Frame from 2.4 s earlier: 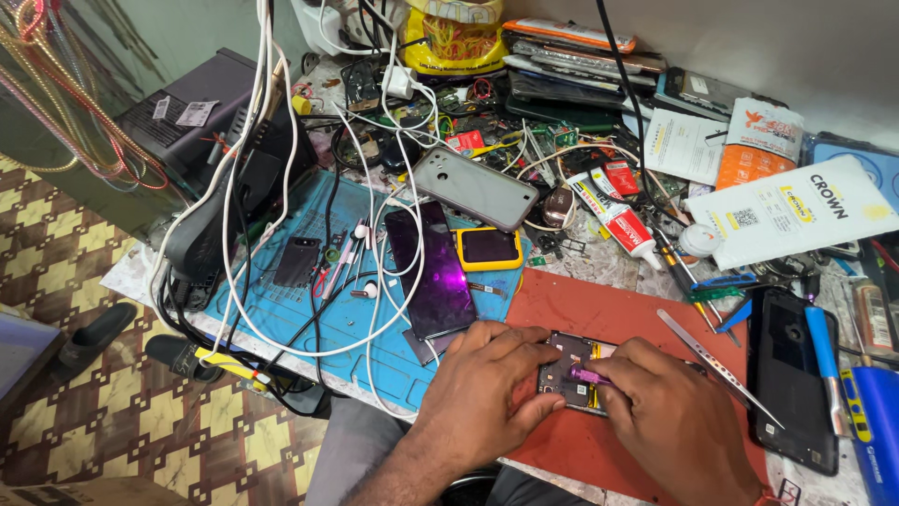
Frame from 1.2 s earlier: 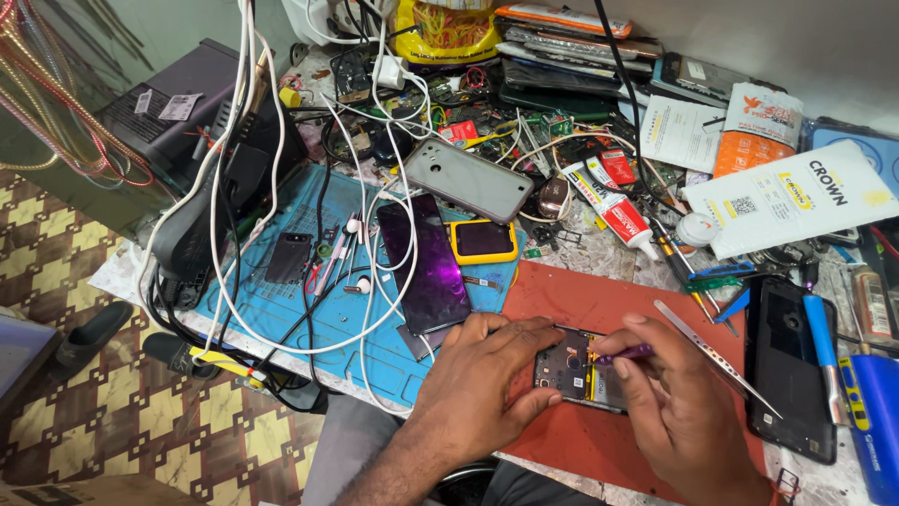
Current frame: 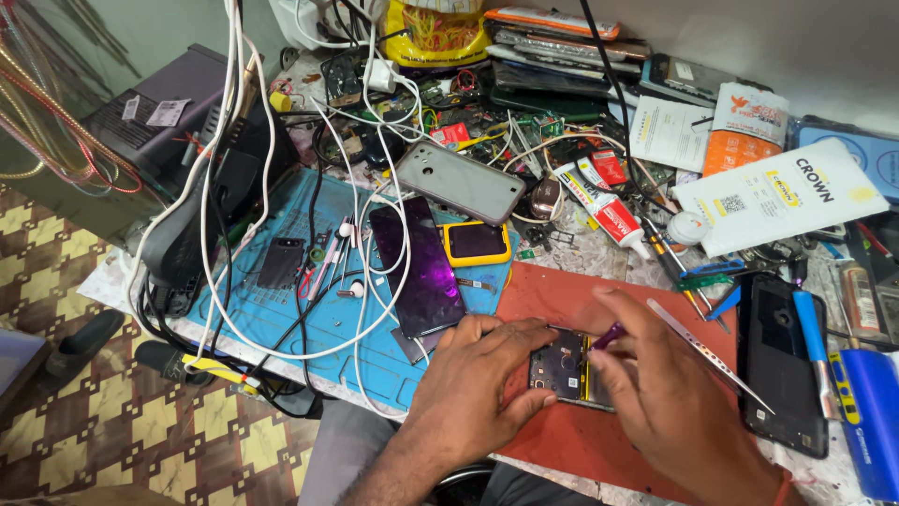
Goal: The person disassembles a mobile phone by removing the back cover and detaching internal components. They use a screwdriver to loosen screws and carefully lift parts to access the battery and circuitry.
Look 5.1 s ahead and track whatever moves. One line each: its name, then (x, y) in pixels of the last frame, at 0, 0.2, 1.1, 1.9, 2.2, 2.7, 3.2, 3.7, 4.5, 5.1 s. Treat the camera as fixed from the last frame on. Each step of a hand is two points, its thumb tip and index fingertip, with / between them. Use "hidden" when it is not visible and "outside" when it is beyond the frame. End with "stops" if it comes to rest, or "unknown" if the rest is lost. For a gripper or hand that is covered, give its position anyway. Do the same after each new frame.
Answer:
purple precision screwdriver: (608, 337) (609, 343) (581, 253) (596, 363) (580, 395) (597, 398) (671, 386) (658, 383) (597, 373) (615, 369)
right hand: (590, 358)/(606, 291) (588, 356)/(617, 292) (570, 262)/(575, 251) (599, 378)/(597, 358) (592, 407)/(589, 383) (605, 404)/(591, 380) (639, 393)/(676, 336) (626, 397)/(686, 356) (594, 398)/(604, 351) (592, 382)/(620, 320)

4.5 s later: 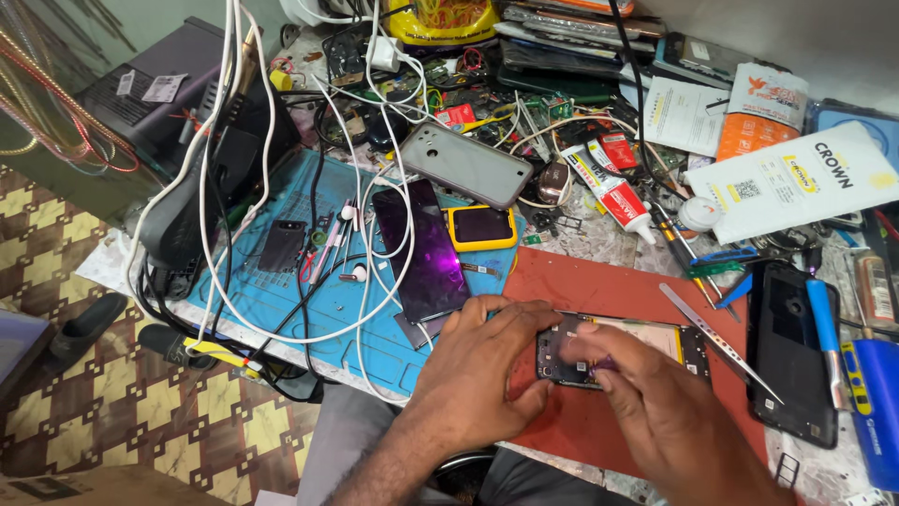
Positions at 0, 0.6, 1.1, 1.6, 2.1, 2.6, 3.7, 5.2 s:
purple precision screwdriver: (601, 361) (620, 357) (617, 350) (624, 265) (577, 248) (549, 362) (649, 371) (567, 356)
left hand: (539, 397)/(549, 316) (535, 393)/(547, 314) (536, 393)/(547, 312) (539, 390)/(545, 308) (544, 393)/(536, 294) (539, 398)/(531, 285) (544, 393)/(535, 286) (541, 392)/(536, 291)
right hand: (598, 387)/(609, 340) (596, 371)/(626, 308) (600, 372)/(620, 306) (611, 278)/(607, 250) (575, 265)/(585, 256) (564, 376)/(561, 357) (620, 371)/(623, 348) (563, 383)/(576, 328)

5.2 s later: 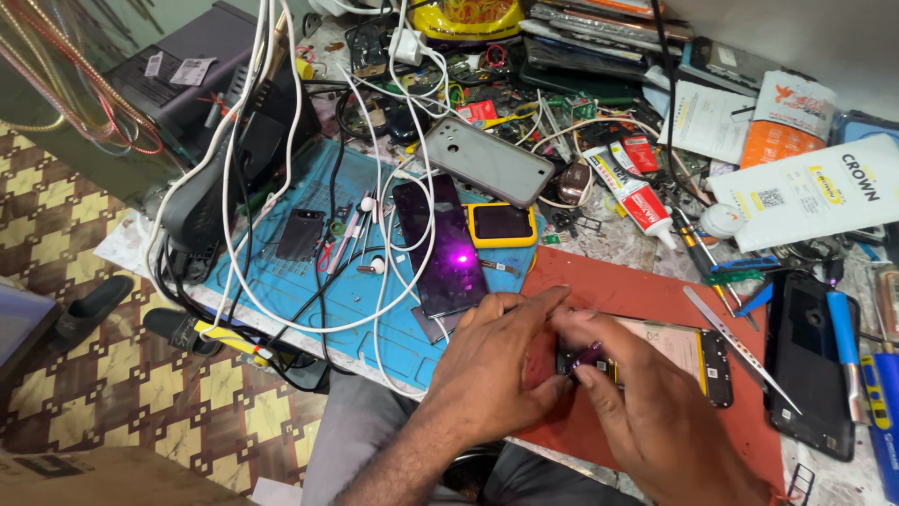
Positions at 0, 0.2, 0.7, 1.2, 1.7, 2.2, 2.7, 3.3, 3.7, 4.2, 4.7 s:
purple precision screwdriver: (589, 354) (618, 345) (613, 346) (585, 357) (619, 307) (595, 229) (590, 233) (569, 340) (604, 323) (644, 316) (643, 327)
left hand: (559, 389)/(558, 287) (562, 386)/(559, 288) (562, 391)/(560, 291) (563, 389)/(563, 291) (565, 389)/(562, 290) (559, 389)/(560, 290) (560, 390)/(555, 287) (561, 389)/(538, 264) stops
right hand: (583, 381)/(599, 326) (576, 364)/(612, 304) (584, 368)/(613, 309) (580, 374)/(592, 318) (611, 311)/(661, 229) (583, 245)/(594, 230) (580, 243)/(593, 238) (570, 351)/(568, 337) (594, 338)/(587, 327) (622, 325)/(678, 260) (619, 336)/(660, 279)

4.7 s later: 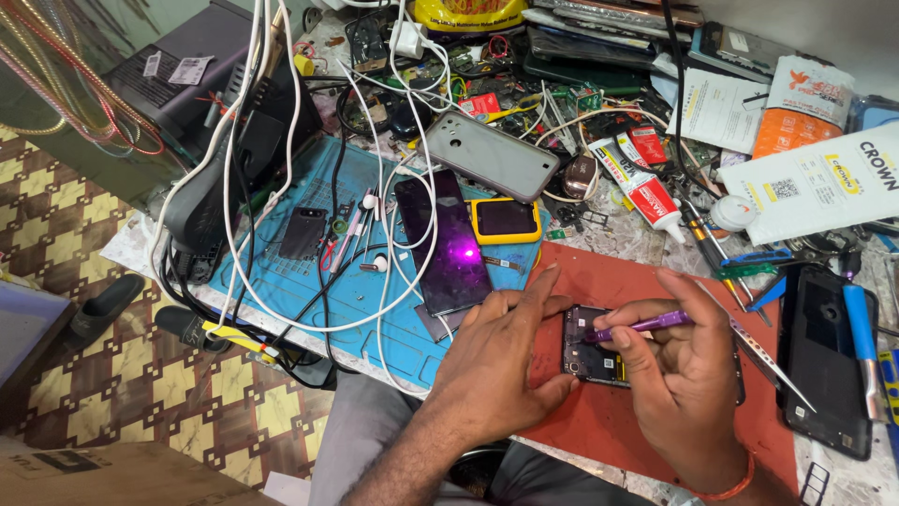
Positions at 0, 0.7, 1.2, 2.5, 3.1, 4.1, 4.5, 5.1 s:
purple precision screwdriver: (646, 325) (598, 318) (607, 310) (664, 260) (630, 253) (573, 327) (617, 294) (640, 321)
right hand: (623, 334)/(664, 276) (572, 340)/(601, 277) (564, 322)/(597, 261) (669, 275)/(677, 261) (646, 267)/(642, 252) (581, 339)/(577, 321) (619, 316)/(606, 296) (625, 335)/(663, 276)

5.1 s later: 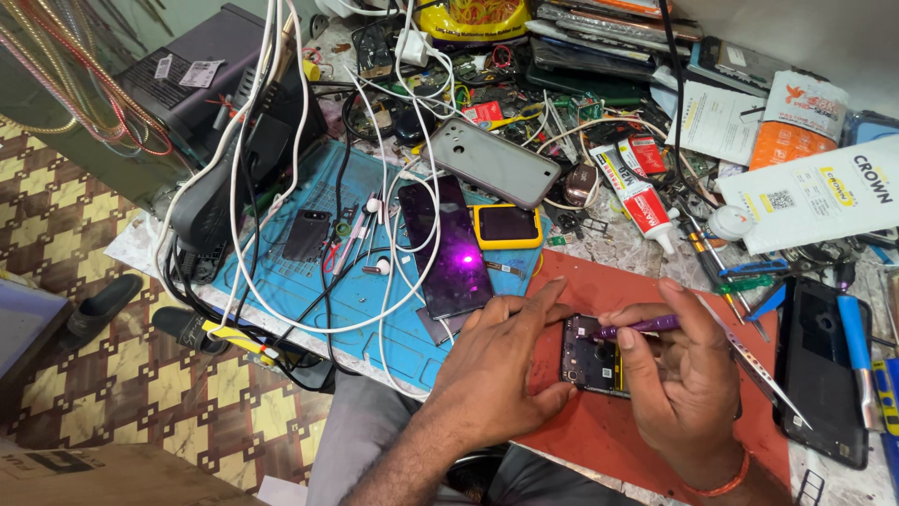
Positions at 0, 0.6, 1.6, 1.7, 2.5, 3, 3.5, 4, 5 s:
purple precision screwdriver: (642, 326) (613, 311) (612, 294) (608, 300) (614, 245) (599, 246) (595, 280) (571, 321) (601, 306)
right hand: (627, 340)/(665, 282) (597, 327)/(607, 268) (584, 317)/(613, 252) (579, 322)/(611, 247) (604, 259)/(609, 244) (609, 259)/(600, 241) (589, 291)/(591, 282) (576, 332)/(575, 316) (593, 320)/(595, 301)

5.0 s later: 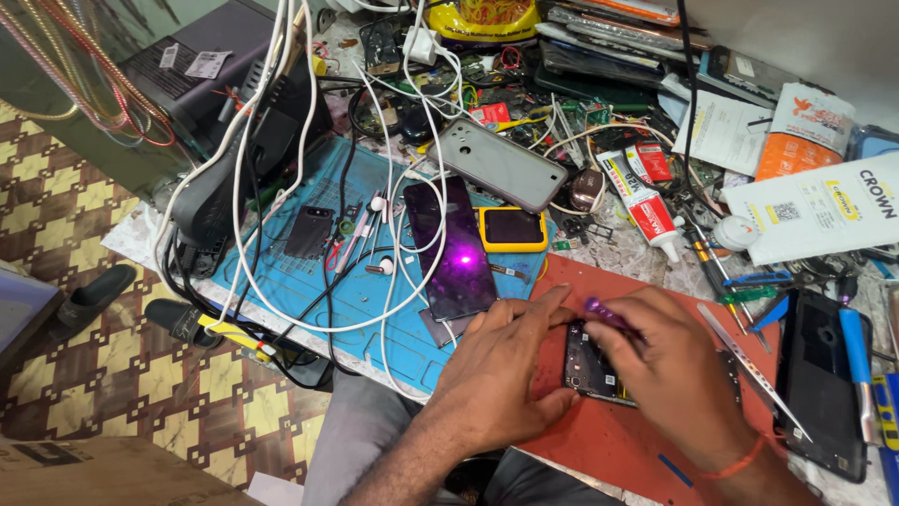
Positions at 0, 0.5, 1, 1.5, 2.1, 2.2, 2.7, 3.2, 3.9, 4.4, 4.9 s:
purple precision screwdriver: (608, 315) (564, 328) (627, 281) (649, 293) (575, 322) (575, 323) (575, 337) (592, 331) (585, 322) (590, 324) (588, 338)
left hand: (570, 403)/(559, 282) (570, 405)/(542, 276) stops
right hand: (600, 329)/(602, 310) (587, 338)/(588, 324) (630, 294)/(640, 284) (639, 304)/(644, 291) (587, 336)/(588, 322) (584, 339)/(584, 323) (589, 346)/(581, 331) (598, 343)/(590, 325) (580, 335)/(584, 324) (581, 337)/(580, 323) (591, 350)/(578, 327)

